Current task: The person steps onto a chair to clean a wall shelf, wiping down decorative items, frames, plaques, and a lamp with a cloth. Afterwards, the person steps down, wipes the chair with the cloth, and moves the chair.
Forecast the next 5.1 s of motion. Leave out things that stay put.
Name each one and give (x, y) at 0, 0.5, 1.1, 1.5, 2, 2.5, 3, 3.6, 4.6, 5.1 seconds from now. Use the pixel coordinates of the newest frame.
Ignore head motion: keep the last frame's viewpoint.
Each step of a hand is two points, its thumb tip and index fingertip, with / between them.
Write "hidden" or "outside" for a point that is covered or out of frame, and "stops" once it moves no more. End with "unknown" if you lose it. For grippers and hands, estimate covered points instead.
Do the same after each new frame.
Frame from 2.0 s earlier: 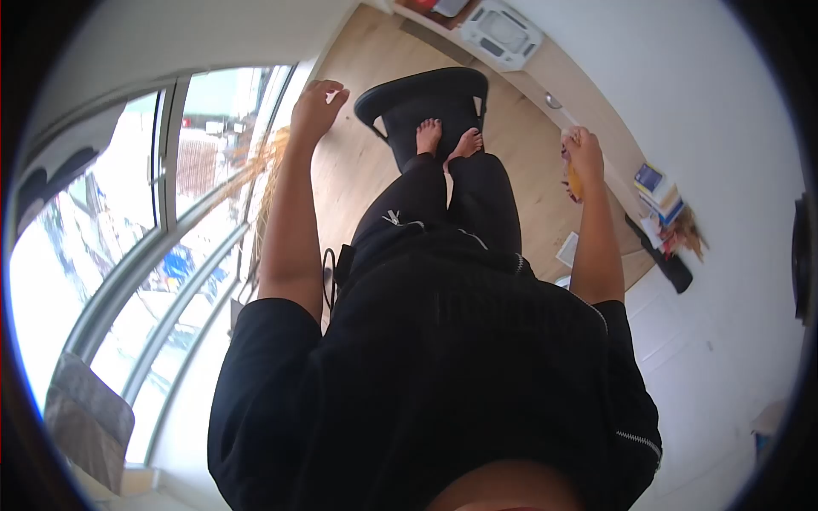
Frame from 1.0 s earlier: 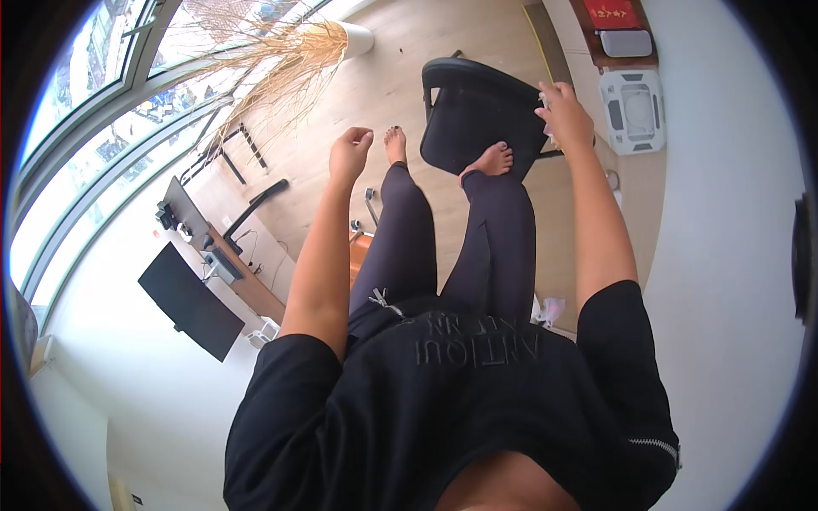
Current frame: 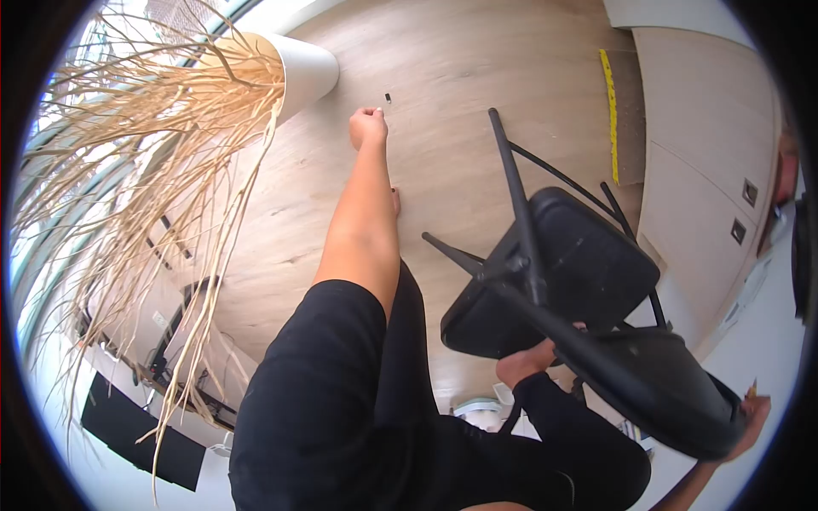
black folding chair: (569, 294) (569, 294) (569, 294) (569, 294) (569, 294) (569, 294) (569, 294) (569, 294) (569, 294) (590, 311)
yellow and patterned rag cloth: (751, 390) (751, 401) (749, 396) hidden hidden hidden hidden hidden outside (498, 488)
left hand: (379, 110)/(377, 114) (402, 108)/(394, 100) (413, 109)/(389, 98) unknown
right hand: (760, 407)/(747, 409) (754, 387)/(747, 391) (748, 389)/(745, 386) unknown

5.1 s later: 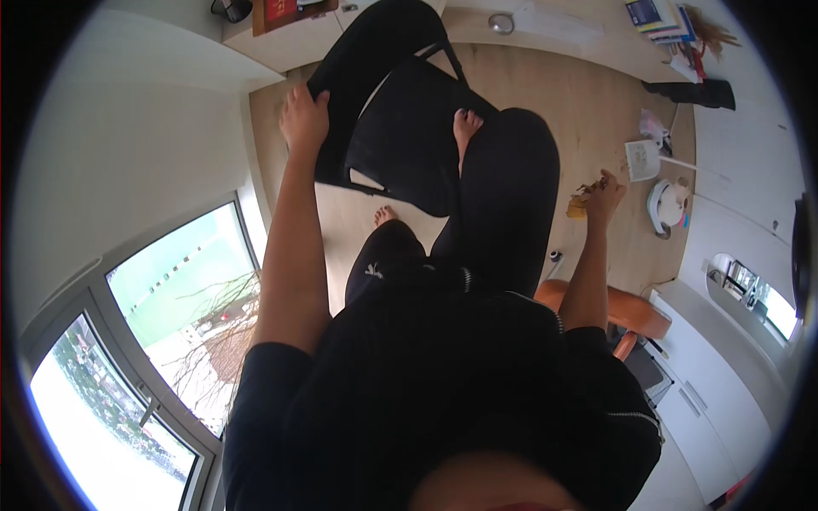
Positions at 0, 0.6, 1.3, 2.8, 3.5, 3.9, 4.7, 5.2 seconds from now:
black folding chair: (399, 121) (421, 124) (502, 123) (681, 95) (680, 64) stops
yellow and patterned rag cloth: (582, 202) (519, 194) (534, 191) (707, 203) hidden hidden hidden hidden
left hand: (325, 93)/(302, 82) (326, 86)/(296, 82) (489, 56)/(466, 55) (678, 58)/(667, 47) unknown
right hand: (595, 182)/(603, 170) (526, 157)/(526, 159) (547, 167)/(542, 169) (717, 198)/(718, 200) unknown

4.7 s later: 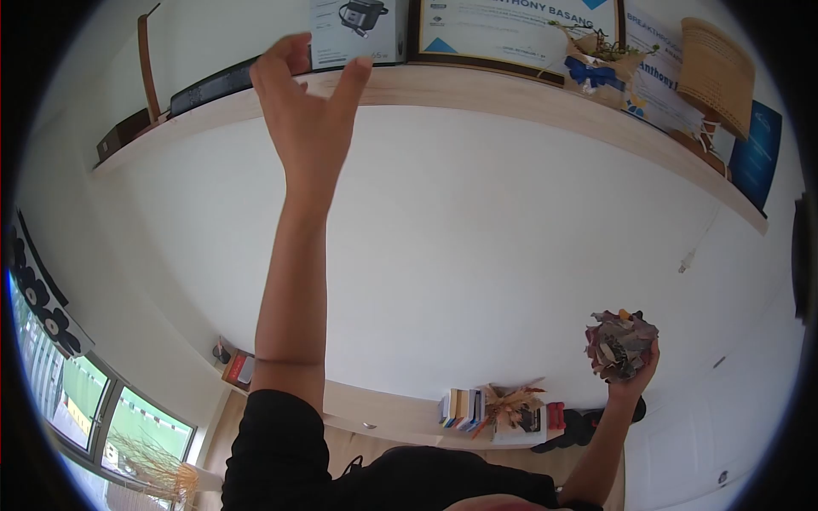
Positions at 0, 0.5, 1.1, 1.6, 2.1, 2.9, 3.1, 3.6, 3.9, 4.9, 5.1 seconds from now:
yellow and patterned rag cloth: (620, 345) (630, 362) (616, 389) (525, 399) (215, 503) (304, 386) (365, 382) (458, 385) (466, 386) (295, 369) (187, 432)
gray product box: (358, 28) (353, 27) (359, 32) (202, 224) outside (211, 353) (136, 152) (239, 37) (247, 39) hidden hidden
black box with red graphic: hidden hidden hidden hidden hidden (316, 33) (316, 33) (316, 33) (316, 33) (227, 378) (224, 441)
left hand: (367, 58)/(303, 38) (335, 2)/(309, 9) (369, 6)/(338, 10) (182, 222)/(149, 198) (262, 491)/(225, 490) (190, 371)/(192, 349) (110, 163)/(104, 154) (239, 14)/(203, 22) (255, 1)/outside (242, 406)/(189, 377) (231, 445)/(186, 420)
right hand: (654, 339)/(638, 318) (652, 371)/(644, 353) (645, 390)/(631, 373) (552, 377)/(520, 380) outside (313, 407)/(288, 406) (378, 386)/(362, 378) (465, 393)/(459, 378) (472, 395)/(469, 380) (310, 367)/(284, 346) (214, 445)/(184, 444)

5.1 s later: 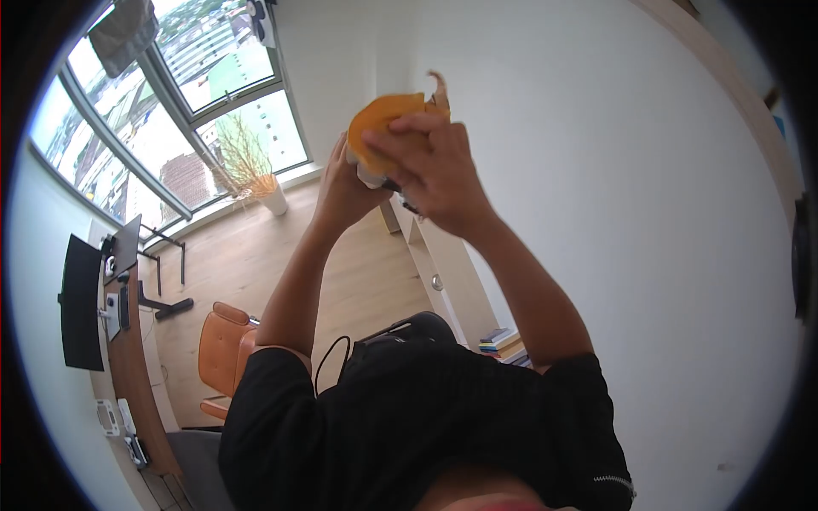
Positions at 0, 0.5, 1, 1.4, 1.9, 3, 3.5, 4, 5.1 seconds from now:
yellow and patterned rag cloth: (390, 134) (446, 209) (587, 292) (586, 288) (599, 312) (623, 450) (617, 468) (628, 461) (616, 439)
black box with red graphic: (381, 179) outside hidden hidden hidden hidden hidden hidden hidden
left hand: (387, 188)/(375, 130) outside unknown
right hand: (398, 170)/(375, 140) (454, 224)/(447, 209) (587, 304)/(594, 288) (587, 301)/(595, 285) (595, 322)/(607, 309) (614, 461)/(629, 455) (606, 482)/(620, 476) (618, 473)/(632, 468) (607, 451)/(621, 444)

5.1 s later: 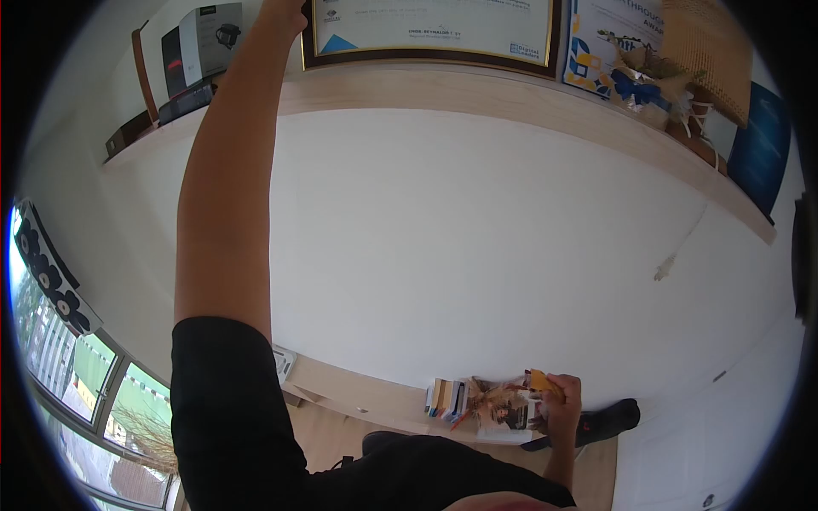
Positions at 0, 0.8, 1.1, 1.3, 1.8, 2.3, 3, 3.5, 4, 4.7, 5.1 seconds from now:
yellow and patterned rag cloth: (541, 382) (553, 17) (564, 64) (545, 75) (418, 59) (303, 70) (382, 61) (558, 87) (606, 453) (280, 65) (271, 86)
framed certificate of appreciation: (432, 23) (78, 280) (103, 394) (93, 384) (124, 396) (135, 406) (160, 401) (171, 372) (177, 357) (211, 354) (199, 364)
left hand: outside (68, 396)/(75, 379) (109, 493)/(110, 471) (127, 480)/(103, 463) (128, 480)/(124, 464) (145, 471)/(128, 469) (159, 471)/(163, 457) (157, 449)/(163, 433) (161, 422)/(151, 416) (167, 422)/(175, 406) (160, 430)/(166, 414)
right hand: (546, 395)/(550, 379) outside (558, 41)/(552, 33) (551, 78)/(547, 74) (411, 54)/(403, 52) (292, 68)/(285, 71) (404, 61)/(379, 67) (587, 79)/(555, 80) (597, 435)/(599, 432) (308, 10)/(315, 10) (244, 88)/(255, 103)

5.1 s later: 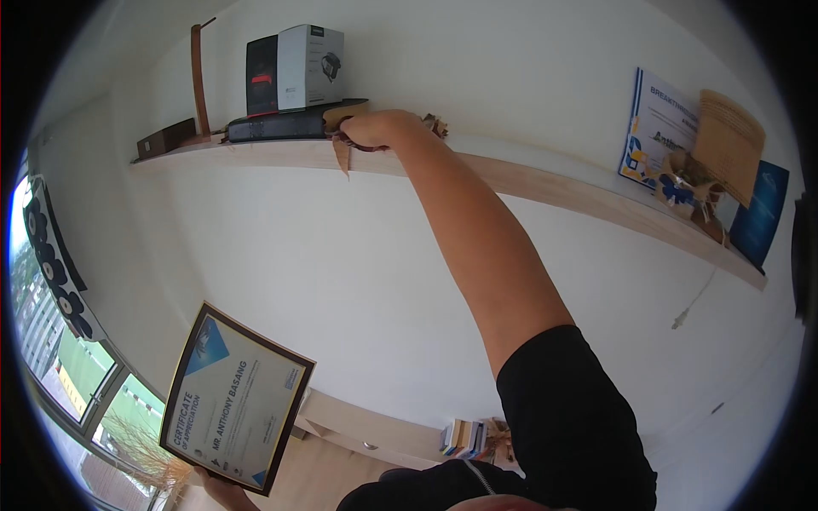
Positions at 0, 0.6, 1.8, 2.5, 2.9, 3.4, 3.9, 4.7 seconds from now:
yellow and patterned rag cloth: (377, 135) (558, 163) (617, 405) (590, 432) (528, 412) (524, 426) (594, 428) (649, 137)
framed certificate of appreciation: (238, 399) (292, 352) (528, 424) (539, 420) (549, 429) (548, 405) (535, 400) (512, 87)
left hand: (193, 465)/(200, 448) (214, 426)/(228, 410) (453, 415)/(465, 419) (466, 408)/(476, 414) (480, 411)/(489, 420) (472, 405)/(480, 412) (445, 397)/(454, 399) outside
right hand: (348, 130)/(356, 148) (553, 156)/(545, 169) (624, 400)/(642, 390) (590, 435)/(600, 418) (509, 425)/(504, 414) (514, 438)/(511, 426) (594, 408)/(607, 393) (641, 80)/(635, 89)

